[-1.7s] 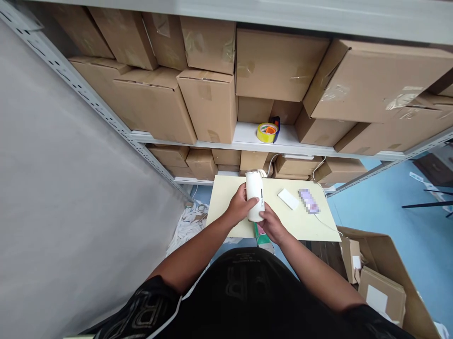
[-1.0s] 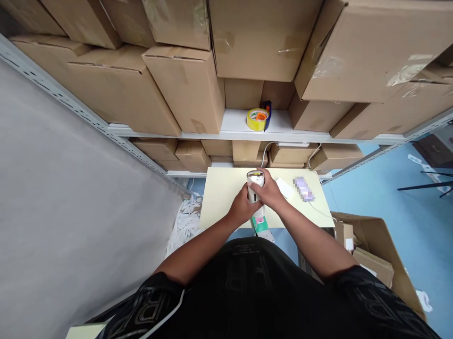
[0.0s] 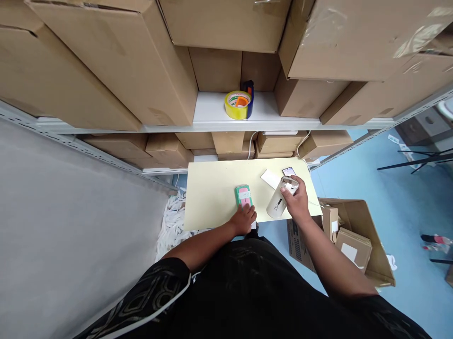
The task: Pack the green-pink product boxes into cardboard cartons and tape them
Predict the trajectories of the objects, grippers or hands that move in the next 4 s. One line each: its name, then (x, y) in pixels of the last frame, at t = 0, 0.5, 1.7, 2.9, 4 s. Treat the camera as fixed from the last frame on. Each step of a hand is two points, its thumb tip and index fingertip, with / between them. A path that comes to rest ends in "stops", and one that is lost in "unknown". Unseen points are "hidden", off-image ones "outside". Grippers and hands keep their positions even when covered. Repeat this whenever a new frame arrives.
white cylindrical bottle: (282, 197) (282, 199) (264, 199) hidden hidden
green-pink product box: (244, 198) (236, 197) (247, 210) (234, 206) (233, 203)
left hand: (250, 229)/(257, 214) (237, 227)/(246, 212) (236, 197)/(238, 197) (239, 215)/(233, 196) (229, 193)/(227, 190)
right hand: (281, 188)/(291, 176) (284, 188)/(294, 179) (272, 197)/(281, 182) (243, 214)/(243, 193) (238, 212)/(237, 203)

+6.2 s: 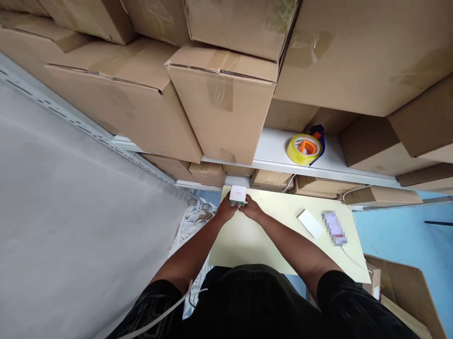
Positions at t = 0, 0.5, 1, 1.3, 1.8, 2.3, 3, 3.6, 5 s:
tape dispenser with yellow tape: (306, 148) (305, 148) (324, 163) (305, 230) (301, 243) (309, 254) hidden hidden hidden
left hand: (238, 206)/(236, 192) (231, 217)/(228, 206) (230, 229)/(230, 224) (240, 242)/(240, 238) (265, 278)/(261, 268) outside/(239, 333) outside outside unknown
right hand: (238, 207)/(239, 194) (319, 153)/(335, 152) (330, 171)/(334, 171) (313, 236)/(313, 232) (306, 247)/(306, 239) (300, 260)/(299, 246) outside/(211, 322) outside outside

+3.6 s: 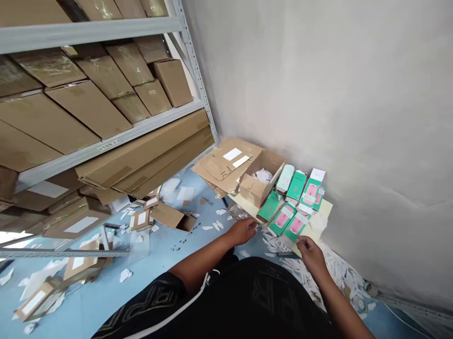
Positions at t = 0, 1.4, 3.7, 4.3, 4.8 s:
small brown cardboard carton: (228, 161) (226, 142) outside outside outside
left hand: (256, 231)/(259, 226) (213, 150)/(214, 148) outside outside outside
right hand: (298, 241)/(297, 240) (248, 214)/(251, 219) unknown

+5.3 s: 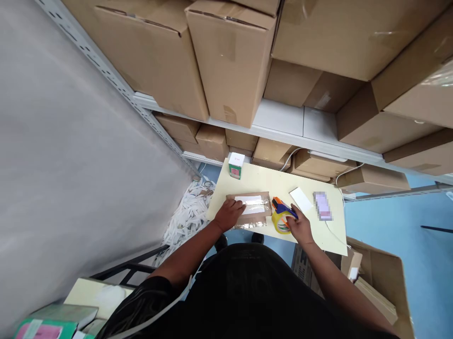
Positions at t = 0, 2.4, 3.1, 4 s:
tape dispenser with yellow tape: (282, 216) (246, 208) (246, 204) (274, 204)
right hand: (289, 216)/(289, 205) (258, 211)/(252, 197) (255, 212)/(254, 200) (281, 212)/(277, 196)

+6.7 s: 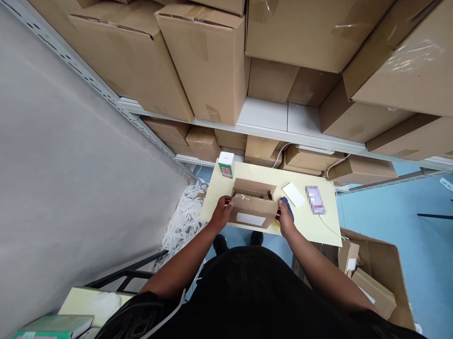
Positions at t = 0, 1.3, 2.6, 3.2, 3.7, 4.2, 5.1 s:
small brown cardboard carton: (253, 205) (268, 225) hidden hidden hidden hidden hidden
right hand: (276, 202)/(270, 203) (270, 210)/(267, 210) outside outside outside outside outside

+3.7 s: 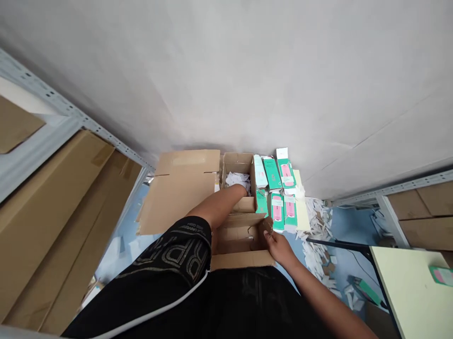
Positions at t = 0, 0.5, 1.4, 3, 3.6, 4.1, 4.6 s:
green-pink product box: (442, 275) (442, 275) (442, 275) (442, 275) outside outside outside
small brown cardboard carton: (241, 241) (239, 246) (235, 265) outside outside stops
handful of white paper scraps: (243, 187) (240, 186) (242, 239) (420, 291) (420, 291) (420, 291) hidden
right hand: (265, 230)/(264, 241) (264, 231)/(263, 242) (264, 239)/(261, 246) outside/(449, 330) unknown

